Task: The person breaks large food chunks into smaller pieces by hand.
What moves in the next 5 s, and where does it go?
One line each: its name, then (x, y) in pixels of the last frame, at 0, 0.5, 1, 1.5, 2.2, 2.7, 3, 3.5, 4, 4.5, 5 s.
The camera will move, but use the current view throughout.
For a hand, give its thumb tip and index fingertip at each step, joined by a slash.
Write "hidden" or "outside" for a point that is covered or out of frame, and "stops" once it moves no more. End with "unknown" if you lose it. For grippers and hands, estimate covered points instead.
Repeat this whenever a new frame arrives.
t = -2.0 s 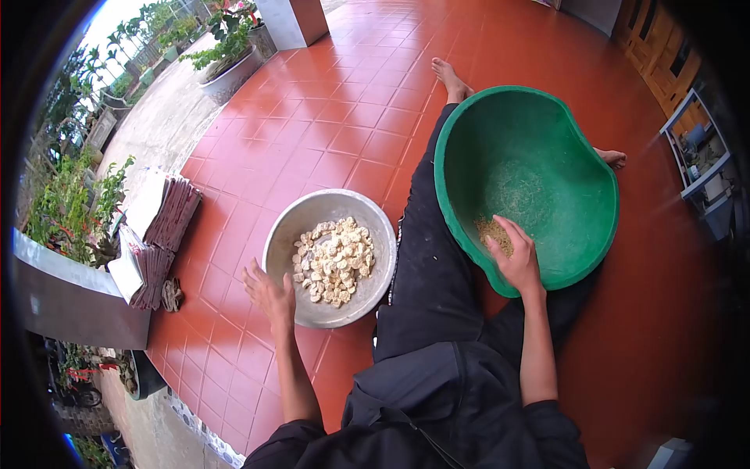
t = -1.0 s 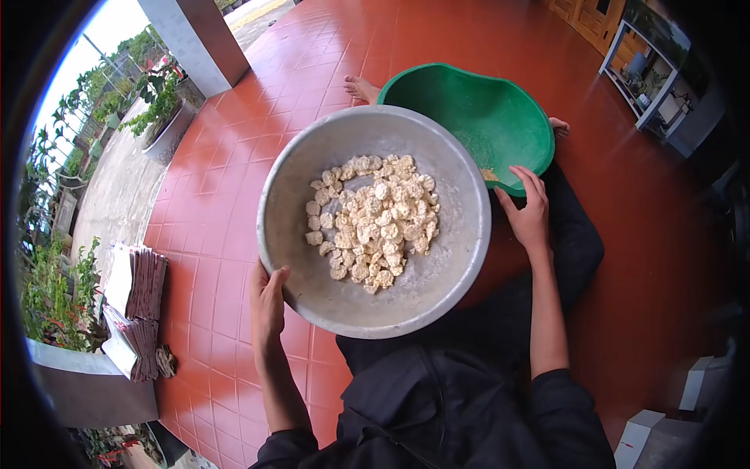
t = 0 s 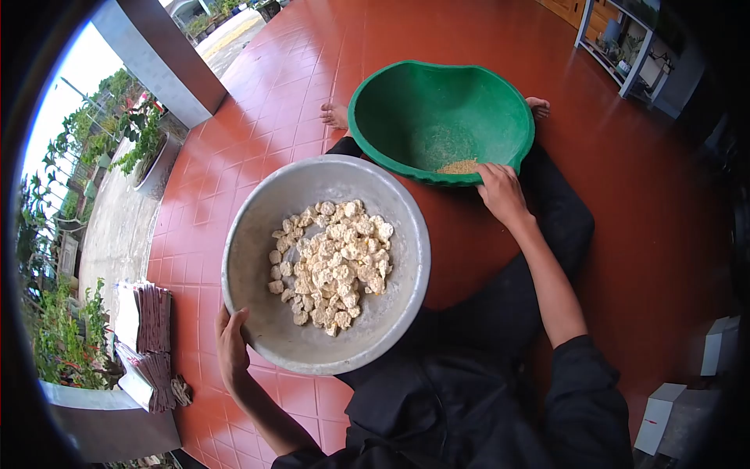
round metal bowl: (326, 265) (251, 207) (281, 211) (408, 194) (468, 221) (456, 213) (456, 217) (449, 222) (456, 231) stops
green plastic basin: (442, 123) (450, 187) (467, 141) (533, 71) (327, 121) (240, 252) (247, 301) (256, 304) stops
left hand: (241, 311)/(244, 297) (206, 283)/(209, 276) (220, 281)/(225, 273) (341, 252)/(349, 244) (410, 246)/(403, 245) (430, 240)/(423, 228) (420, 249)/(405, 245) (421, 254)/(386, 240) (448, 254)/(445, 244) (443, 237)/(441, 234) (458, 260)/(464, 249)
right hand: (479, 184)/(479, 171) (526, 255)/(520, 241) (541, 193)/(538, 194) (623, 136)/(615, 129) (466, 137)/(467, 131) (303, 263)/(305, 264) (310, 317)/(312, 316) (404, 255)/(402, 240) (477, 213)/(477, 211) (463, 230)/(466, 226) (472, 243)/(470, 237)

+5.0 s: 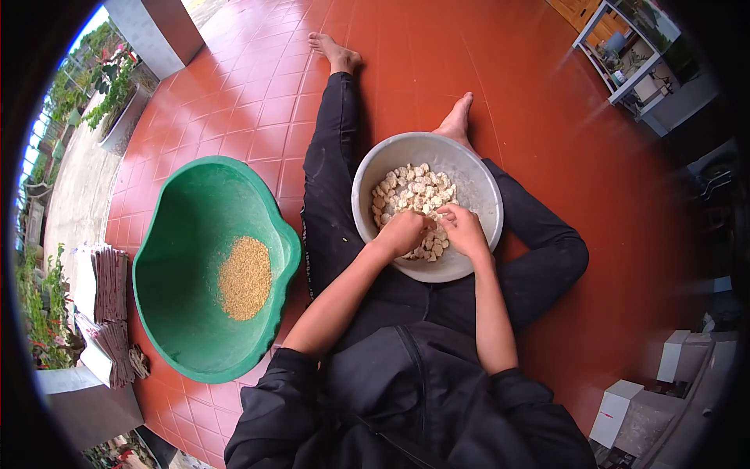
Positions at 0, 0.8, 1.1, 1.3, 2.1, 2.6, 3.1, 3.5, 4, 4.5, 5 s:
pale food chunk: (435, 216) (431, 203) (432, 203) (431, 204) (427, 198) (430, 198) (430, 199) (431, 197) (432, 195) (427, 199) (425, 197)
left hand: (425, 235)/(433, 225) (423, 205)/(427, 195) (425, 209)/(429, 198) (424, 211)/(428, 199) (424, 192)/(417, 204) (428, 196)/(423, 208) (425, 194)/(423, 207) (422, 192)/(423, 207) (427, 193)/(424, 209) (421, 194)/(424, 208) (416, 193)/(422, 206)
right hand: (441, 220)/(440, 214) (438, 209)/(436, 201) (436, 210)/(433, 200) (434, 211)/(432, 200) (434, 197)/(429, 210) (435, 197)/(431, 209) (434, 197)/(431, 210) (435, 196)/(429, 207) (436, 193)/(425, 202) (432, 197)/(424, 209) (428, 195)/(418, 207)

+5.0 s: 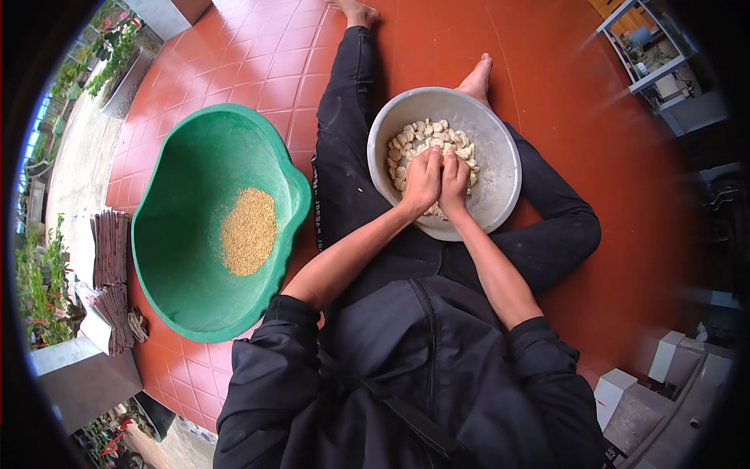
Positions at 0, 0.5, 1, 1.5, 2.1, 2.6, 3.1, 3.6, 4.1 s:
pale food chunk: (443, 154) (447, 154) (433, 157) (262, 203) (207, 219) stops
pale food chunk: hidden hidden hidden hidden hidden (453, 163) (449, 162) (441, 152) (436, 159)
left hand: (436, 146)/(441, 161) (434, 139)/(443, 163) (415, 141)/(439, 143) (226, 203)/(256, 182) (288, 250)/(304, 245) (400, 163)/(398, 157) (400, 143)/(402, 137) (434, 151)/(436, 149) (430, 162)/(428, 157)
right hand: (449, 150)/(436, 161) (461, 145)/(446, 161) (449, 157)/(447, 155) (459, 150)/(453, 140) (442, 155)/(438, 155) (447, 162)/(453, 157) (444, 163)/(450, 159) (455, 153)/(447, 164) (442, 166)/(440, 161)

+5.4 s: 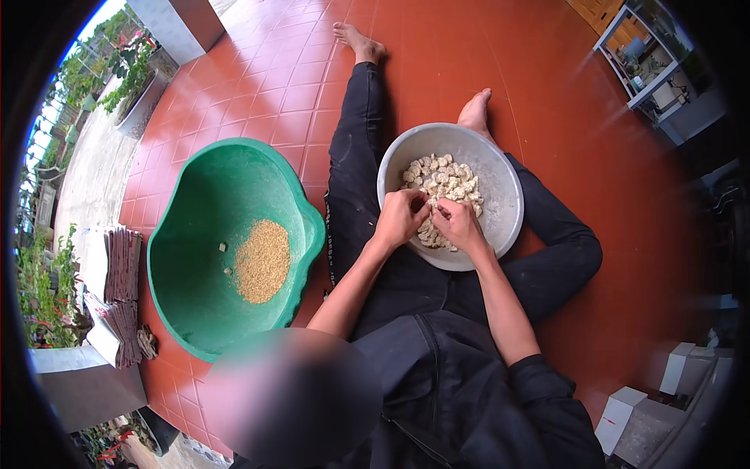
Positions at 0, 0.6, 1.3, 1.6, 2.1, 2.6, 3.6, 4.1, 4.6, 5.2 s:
pale food chunk: (431, 204) (440, 186) (438, 188) (442, 183) (441, 182) (434, 186) (438, 194) (433, 200) (440, 199) (454, 188)
left hand: (428, 205)/(424, 200) (436, 187)/(431, 197) (433, 183)/(431, 199) (439, 182)/(435, 195) (438, 185)/(434, 197) (426, 175)/(426, 199) (439, 197)/(429, 205) (436, 205)/(428, 209) (439, 201)/(430, 212) (447, 185)/(442, 193)
right hand: (434, 212)/(441, 215) (444, 188)/(440, 198) (444, 186)/(434, 201) (447, 183)/(439, 192) (449, 181)/(433, 193) (450, 181)/(442, 194) (445, 188)/(443, 199) (438, 197)/(442, 206) (446, 188)/(441, 202) (460, 185)/(452, 200)

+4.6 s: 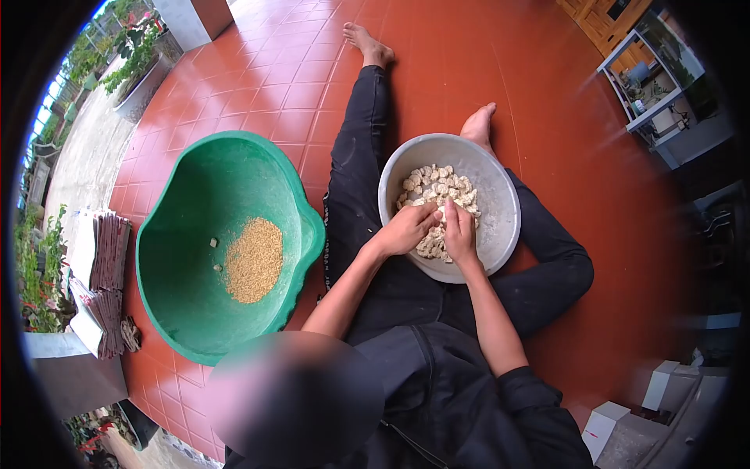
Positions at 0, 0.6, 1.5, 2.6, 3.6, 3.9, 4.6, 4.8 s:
pale food chunk: (442, 211) (454, 202) (457, 215) (447, 216) (442, 213) stops
left hand: (441, 213)/(431, 223) (452, 198)/(445, 205) (450, 202)/(457, 220) (440, 198)/(442, 218) (444, 217)/(434, 216) (446, 219)/(438, 222) (440, 212)/(434, 222) (437, 211)/(436, 228)
right hand: (449, 201)/(442, 213) (464, 198)/(454, 212) (473, 205)/(460, 216) (460, 206)/(451, 219) (456, 207)/(446, 224) (455, 209)/(450, 222) (451, 212)/(446, 225) (449, 213)/(445, 224)

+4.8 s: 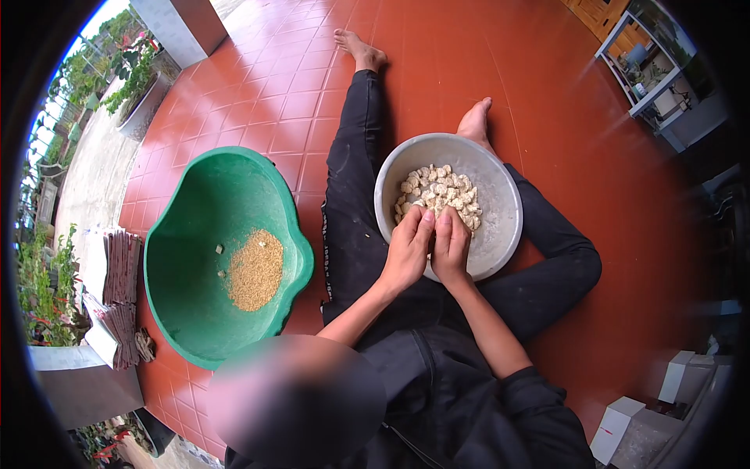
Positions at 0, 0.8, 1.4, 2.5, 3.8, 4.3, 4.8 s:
pale food chunk: (436, 215) (438, 209) (260, 256) stops
left hand: (429, 213)/(431, 230) (403, 202)/(412, 214) (183, 284)/(179, 280) (429, 192)/(425, 189) (444, 199)/(449, 191) (442, 201)/(434, 204) (441, 203)/(434, 216)
right hand: (442, 214)/(439, 226) (443, 201)/(433, 215) (331, 203)/(334, 197) (454, 193)/(454, 195) (461, 191)/(450, 208) (457, 198)/(454, 206) (451, 201)/(451, 209)

